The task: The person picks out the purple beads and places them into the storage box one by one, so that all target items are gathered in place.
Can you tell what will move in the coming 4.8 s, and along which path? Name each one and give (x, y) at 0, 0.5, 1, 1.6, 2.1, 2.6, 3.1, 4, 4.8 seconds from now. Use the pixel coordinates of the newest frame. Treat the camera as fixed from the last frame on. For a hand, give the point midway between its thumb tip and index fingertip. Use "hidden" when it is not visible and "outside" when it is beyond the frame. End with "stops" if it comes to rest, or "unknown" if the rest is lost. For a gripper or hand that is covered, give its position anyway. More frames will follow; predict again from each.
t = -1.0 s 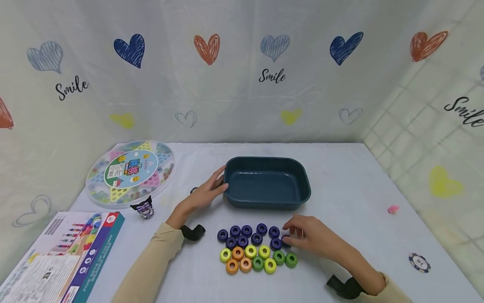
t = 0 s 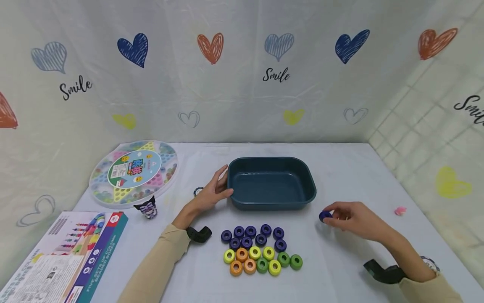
purple ring bead: (325, 216) (285, 171) (248, 171) (242, 174) stops
purple ring bead: (278, 233) (278, 233) (278, 233) (278, 233) (278, 233) (277, 231) (301, 233) (289, 188) (248, 180)
right hand: (330, 219) (290, 174) (253, 172) (249, 177) (258, 187) (278, 232) (305, 237) (294, 192) (253, 182)

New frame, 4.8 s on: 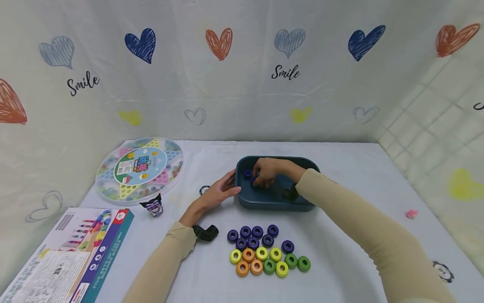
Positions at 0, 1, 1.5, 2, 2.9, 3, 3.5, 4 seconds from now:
purple ring bead: (287, 247) (287, 247) (287, 247) (290, 246) (311, 235) (310, 231) (286, 189) (255, 180)
right hand: (260, 182) (261, 184) (285, 235) (295, 248) (316, 240) (316, 235) (291, 192) (261, 187)

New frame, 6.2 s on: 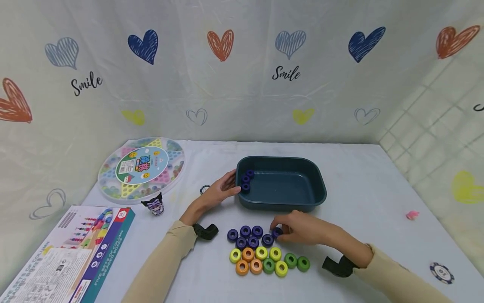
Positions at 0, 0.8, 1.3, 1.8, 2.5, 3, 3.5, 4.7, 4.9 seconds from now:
purple ring bead: (277, 232) (294, 228) (278, 190) (259, 183) (251, 193) (249, 195) stops
purple ring bead: (267, 240) (267, 240) (267, 240) (267, 240) (267, 240) (267, 240) (267, 240) (275, 234) (279, 234)
right hand: (281, 239) (298, 231) (283, 194) (265, 188) (261, 195) (261, 193) (257, 209) (281, 239) (285, 238)

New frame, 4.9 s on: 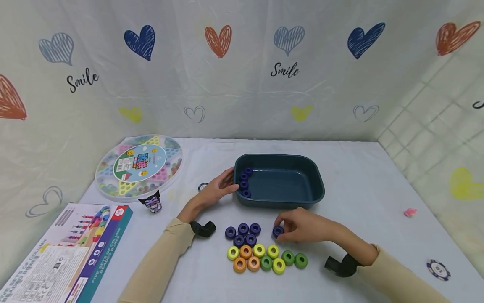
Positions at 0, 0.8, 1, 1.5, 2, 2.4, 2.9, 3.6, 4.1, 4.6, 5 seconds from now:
purple ring bead: (278, 231) (271, 178) (268, 171) (256, 170) stops
purple ring bead: (255, 229) (255, 229) (255, 229) (255, 229) (255, 229) (255, 229) (255, 229) (257, 230) (268, 234) (271, 227) (270, 199)
right hand: (283, 235) (277, 181) (272, 174) (263, 171) (264, 171) (266, 168) (260, 198) (262, 235) (273, 238) (277, 230) (277, 201)

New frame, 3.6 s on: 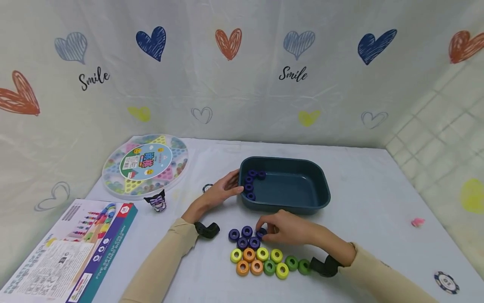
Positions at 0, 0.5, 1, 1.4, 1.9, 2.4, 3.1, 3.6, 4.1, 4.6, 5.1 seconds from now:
purple ring bead: (261, 233) (272, 238) (276, 231) (276, 202) (269, 177) (262, 177) (258, 180) stops
purple ring bead: (254, 242) (254, 242) (254, 242) (254, 242) (254, 242) (254, 242) (254, 242) (254, 242) (254, 242) (254, 242) (263, 237)
right hand: (267, 238) (278, 243) (282, 234) (282, 205) (275, 179) (268, 178) (267, 182) (268, 180) (262, 222) (259, 243) (268, 240)

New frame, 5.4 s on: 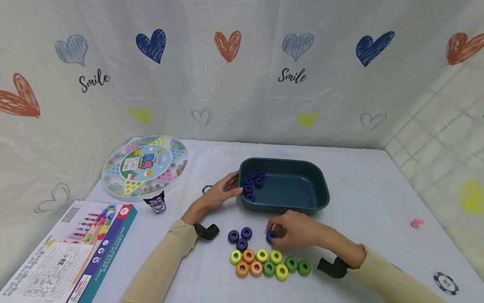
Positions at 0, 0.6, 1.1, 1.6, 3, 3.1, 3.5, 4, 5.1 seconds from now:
purple ring bead: (271, 237) (274, 233) (272, 200) (266, 180) (256, 189) stops
purple ring bead: (246, 233) (246, 233) (246, 233) (246, 233) (246, 233) (246, 233) (246, 232) (256, 233) (277, 181)
right hand: (277, 240) (279, 237) (278, 203) (270, 185) (259, 198) (256, 207) (250, 235) (259, 238) (281, 182)

